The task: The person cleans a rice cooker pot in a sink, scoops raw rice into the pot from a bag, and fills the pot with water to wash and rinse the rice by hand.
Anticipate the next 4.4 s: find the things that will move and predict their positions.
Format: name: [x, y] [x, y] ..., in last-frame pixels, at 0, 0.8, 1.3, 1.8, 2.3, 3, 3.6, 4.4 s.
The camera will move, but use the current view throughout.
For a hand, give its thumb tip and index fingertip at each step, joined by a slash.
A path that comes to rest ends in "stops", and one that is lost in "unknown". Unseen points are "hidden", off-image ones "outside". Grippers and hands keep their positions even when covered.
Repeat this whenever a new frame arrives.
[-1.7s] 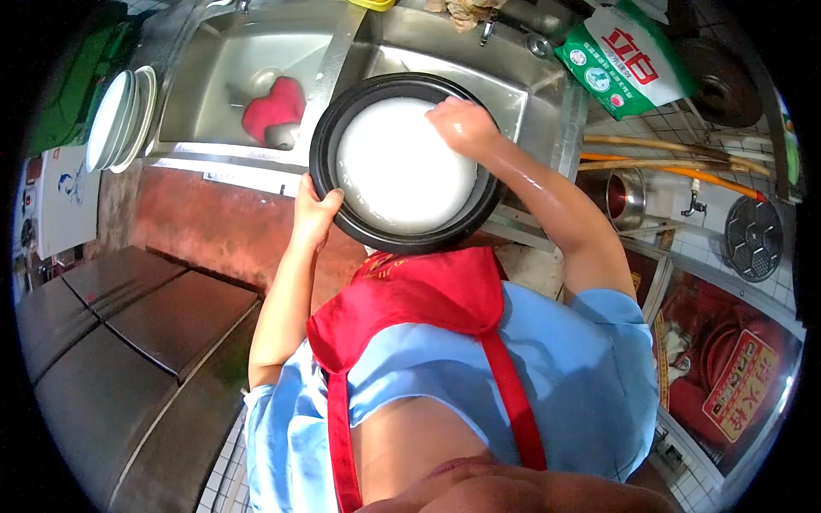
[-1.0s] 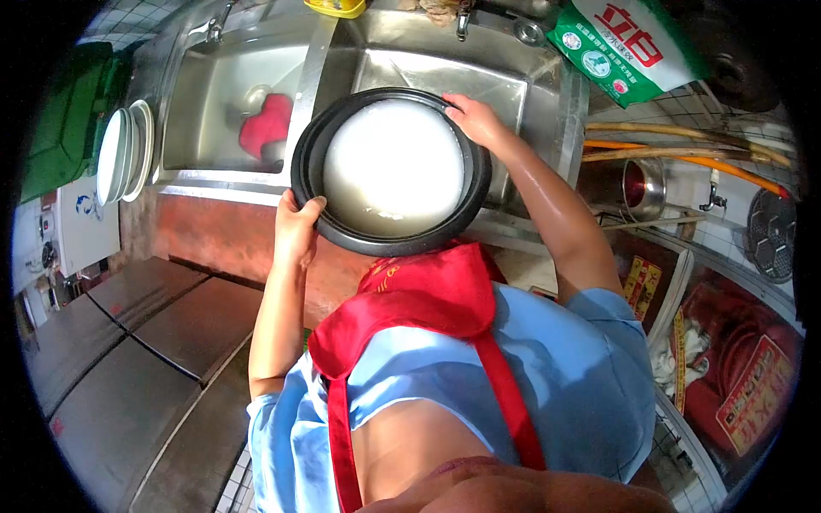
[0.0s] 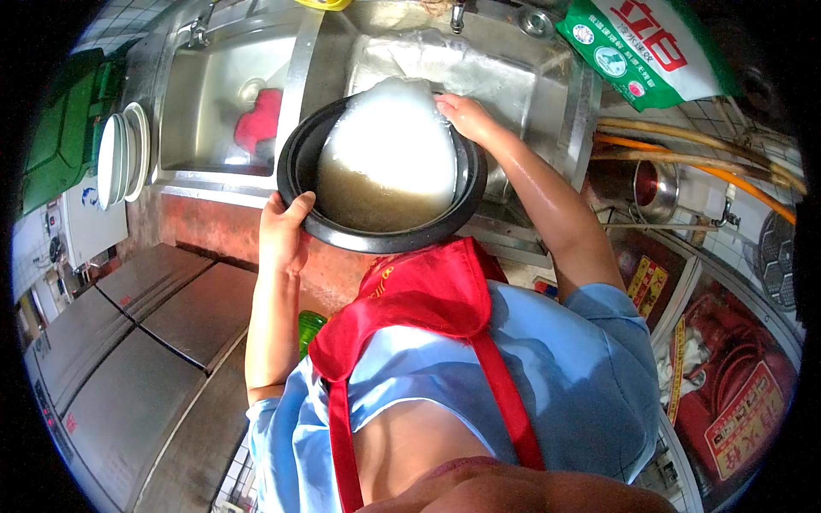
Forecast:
black rice cooker pot: [381, 172] [385, 169] [384, 168] [388, 167] [390, 167] [394, 167] [397, 163] [446, 83]
right hand: [438, 105]/[436, 100] [440, 106]/[441, 101] [439, 107]/[440, 107] [440, 108]/[440, 108] [442, 108]/[441, 109] [443, 110]/[442, 111] [449, 107]/[447, 109] [504, 41]/[517, 43]

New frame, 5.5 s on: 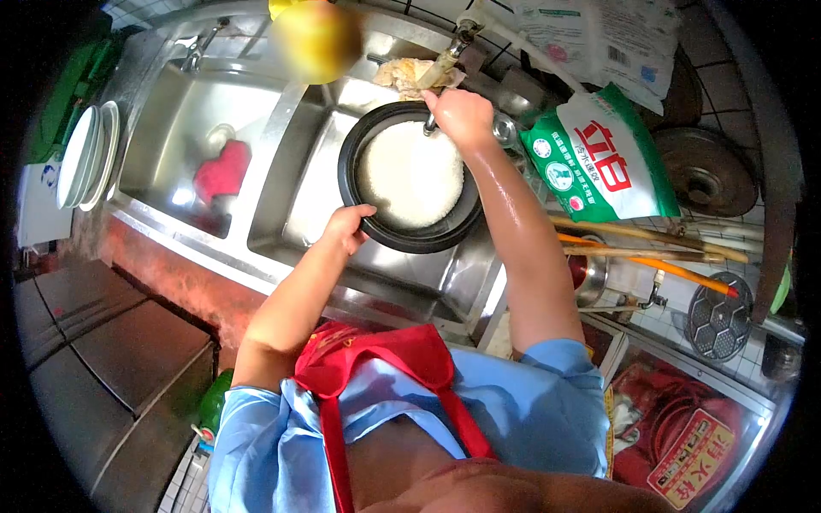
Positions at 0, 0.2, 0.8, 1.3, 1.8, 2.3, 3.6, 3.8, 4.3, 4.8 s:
right hand: [427, 98]/[447, 108] [426, 101]/[447, 109] [432, 113]/[445, 100] [426, 166]/[434, 137] [377, 205]/[372, 199] [416, 158]/[405, 147] [398, 207]/[380, 190] [431, 200]/[418, 179] [409, 214]/[400, 193] [428, 104]/[450, 109]

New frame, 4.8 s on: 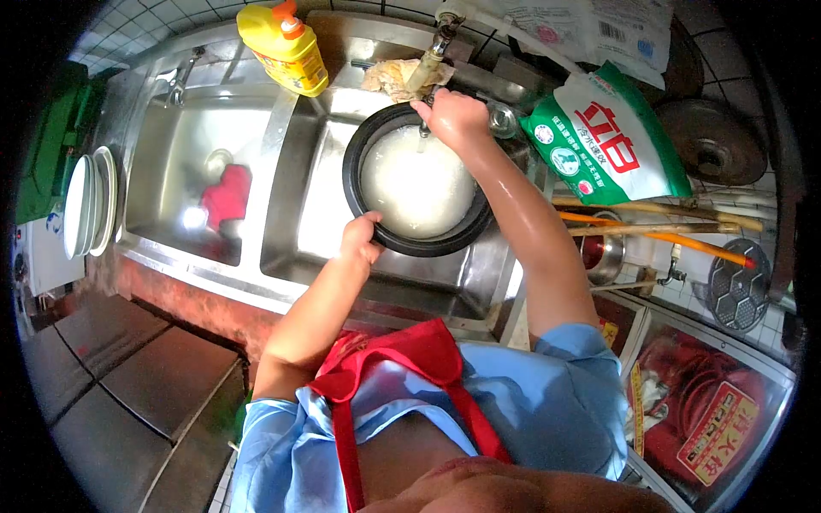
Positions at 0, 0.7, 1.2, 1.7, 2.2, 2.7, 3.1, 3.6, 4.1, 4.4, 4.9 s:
black rice cooker pot: [419, 178] [421, 179] [421, 179] [420, 178] [420, 178] [420, 178] [418, 179] [421, 178] [384, 216] [345, 248] [318, 313]
left hand: [380, 212]/[386, 211] [377, 213]/[384, 211] [378, 213]/[383, 211] [378, 214]/[383, 213] [377, 216]/[382, 214] [378, 214]/[384, 213] [378, 214]/[383, 213] [380, 215]/[373, 205] [327, 248]/[319, 236] [288, 287]/[279, 273] [264, 345]/[255, 329]
right hand: [419, 106]/[443, 108] [420, 110]/[445, 106] [420, 110]/[444, 108] [421, 110]/[445, 105] [426, 111]/[435, 95] [424, 110]/[440, 103] [420, 102]/[438, 111] [481, 160]/[494, 158] [456, 191]/[462, 193] [426, 216]/[434, 217] [403, 286]/[413, 285]

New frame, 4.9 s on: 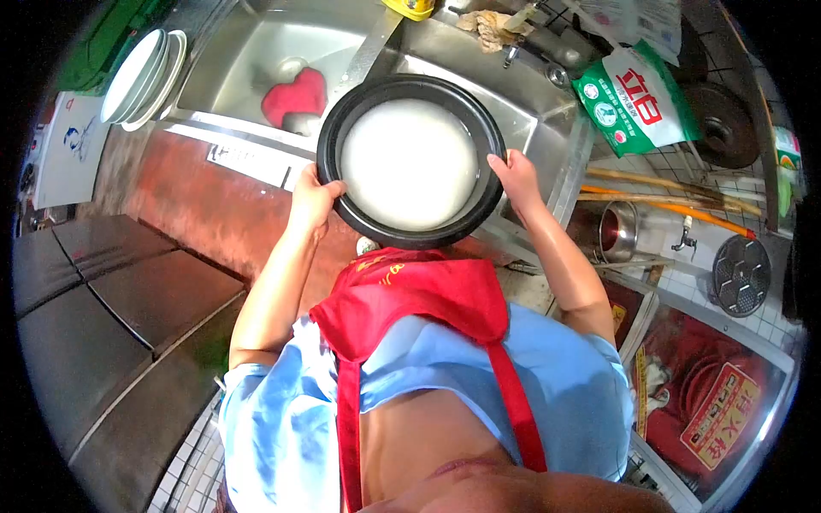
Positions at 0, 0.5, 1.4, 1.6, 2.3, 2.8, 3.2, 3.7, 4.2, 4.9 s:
black rice cooker pot: [412, 162] [400, 181] [396, 184] [396, 184] [397, 183] [390, 187] [388, 186] [396, 180] [418, 175] [451, 163]
left hand: [343, 183]/[336, 169] [332, 196]/[327, 178] [332, 198]/[327, 182] [333, 199]/[327, 181] [332, 199]/[325, 181] [330, 200]/[324, 181] [329, 201]/[323, 182] [332, 195]/[326, 176] [348, 190]/[342, 170] [393, 163]/[380, 149]
right hand: [492, 156]/[496, 162] [439, 184]/[436, 154] [399, 243]/[398, 222] [371, 217]/[359, 205] [401, 241]/[381, 223] [389, 197]/[371, 175] [394, 201]/[386, 180] [387, 202]/[377, 183] [384, 203]/[367, 187] [400, 199]/[383, 187]

